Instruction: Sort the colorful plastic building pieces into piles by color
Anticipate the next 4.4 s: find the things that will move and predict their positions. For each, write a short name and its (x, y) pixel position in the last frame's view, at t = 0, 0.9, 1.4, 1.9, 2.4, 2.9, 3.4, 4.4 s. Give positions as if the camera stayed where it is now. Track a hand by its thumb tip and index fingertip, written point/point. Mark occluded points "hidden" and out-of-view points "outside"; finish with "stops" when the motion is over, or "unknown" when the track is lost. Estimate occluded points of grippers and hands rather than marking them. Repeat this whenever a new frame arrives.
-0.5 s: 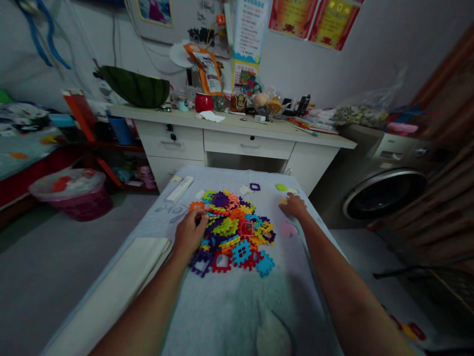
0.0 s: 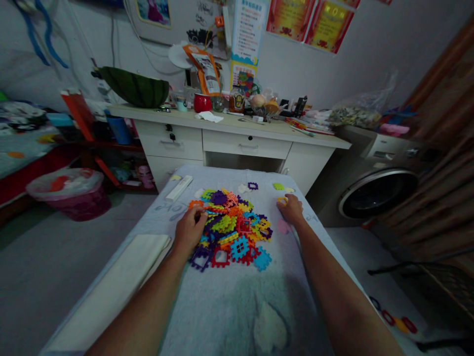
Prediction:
solid yellow tile: (248, 216) (248, 216) (249, 203) (287, 198) (285, 201) (282, 199) stops
right hand: (279, 203)/(284, 195) (252, 208)/(250, 206) (256, 205)/(258, 203) (293, 199)/(295, 199) (293, 205)/(292, 202) (285, 203)/(286, 196) (283, 200)/(291, 195) (276, 199)/(280, 196)

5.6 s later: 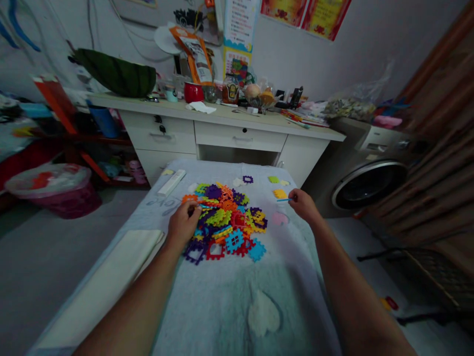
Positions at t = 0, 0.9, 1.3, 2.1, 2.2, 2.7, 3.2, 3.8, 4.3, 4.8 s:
light blue square frame piece: (282, 201) (285, 210) stops
yellow cutout tile: (256, 215) (256, 215) (257, 215) (286, 191) (285, 190) (282, 192) stops
purple frame piece: hidden hidden hidden (255, 212) (255, 212) (255, 212) (255, 212) (255, 212) (257, 210) (265, 207)
right hand: (291, 203)/(288, 200) (285, 212)/(287, 207) (265, 222)/(259, 216) (291, 191)/(291, 190) (289, 189)/(289, 190) (281, 197)/(285, 190) (279, 199)/(286, 191) (281, 196)/(285, 187) (262, 214)/(255, 205) (273, 214)/(270, 208)

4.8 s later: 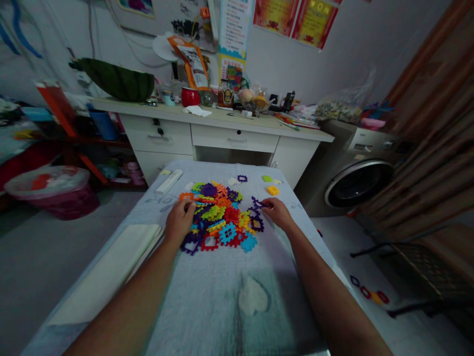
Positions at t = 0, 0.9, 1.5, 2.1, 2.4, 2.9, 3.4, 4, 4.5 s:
purple frame piece: (257, 204) (243, 180) (240, 179) (240, 179) (240, 179) (240, 179) hidden hidden hidden
purple cutout tile: (256, 223) (256, 223) (256, 223) (261, 221) (262, 202) (249, 177) (243, 179) stops
right hand: (264, 209)/(262, 204) (247, 185)/(248, 183) (252, 195)/(250, 191) (262, 231)/(258, 218) (264, 204)/(262, 206) (250, 178)/(255, 178) (246, 182)/(246, 179) (225, 192)/(221, 185) (227, 201)/(224, 199)

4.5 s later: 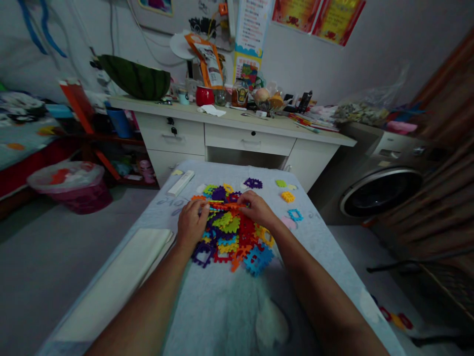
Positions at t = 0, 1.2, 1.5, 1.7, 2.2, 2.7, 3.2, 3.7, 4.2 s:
orange cutout tile: (236, 207) (306, 240) stops
red frame piece: (247, 226) (247, 226) (247, 226) (247, 226) (245, 225) (298, 241) (316, 267) (319, 271) (327, 278)
light blue window tile: (255, 260) (255, 260) (255, 260) (255, 260) (255, 260) (255, 260) (255, 260) (255, 260) (265, 276)
right hand: (241, 209)/(239, 207) (304, 247)/(304, 232) (296, 245)/(296, 228) (273, 245)/(271, 231) (245, 235)/(245, 215) (287, 249)/(293, 230) (306, 267)/(314, 253) (307, 266)/(313, 252) (255, 273)/(256, 253)

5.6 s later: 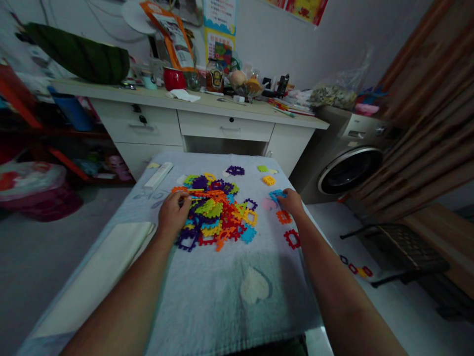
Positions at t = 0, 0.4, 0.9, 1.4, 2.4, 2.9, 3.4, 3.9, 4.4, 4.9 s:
yellow round-hole frame piece: (250, 218) (250, 218) (251, 214) (251, 210) (253, 209) (274, 179) (271, 180) stops
purple square frame piece: (250, 204) (250, 204) (250, 204) (250, 204) (250, 204) (250, 204) (250, 204) (251, 207) (256, 203) (259, 196)
right hand: (280, 196)/(283, 193) (264, 203)/(263, 197) (255, 213)/(248, 208) (255, 209)/(252, 200) (254, 216)/(250, 203) (271, 182)/(280, 178) (275, 174)/(276, 178) (255, 212)/(246, 202) (253, 213)/(252, 196) (262, 195)/(260, 193)

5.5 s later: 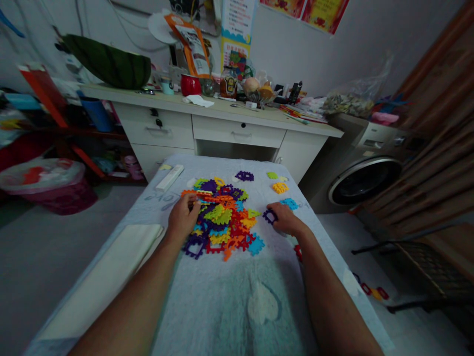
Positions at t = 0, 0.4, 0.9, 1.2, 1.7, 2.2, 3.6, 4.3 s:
purple square frame piece: (270, 216) (265, 200) (247, 175) (244, 175) (244, 175) (244, 175) hidden hidden
purple cutout tile: (235, 193) (235, 193) (235, 193) (235, 193) (232, 190) (231, 183) (244, 174) (244, 174)
purple building tile: hidden hidden hidden hidden hidden (239, 196) (243, 197) (246, 181)
right hand: (277, 223)/(267, 209) (267, 207)/(262, 195) (248, 180)/(248, 173) (240, 186)/(239, 183) (234, 196)/(229, 189) (236, 187)/(234, 186) (248, 197)/(248, 194) (250, 182)/(254, 181)

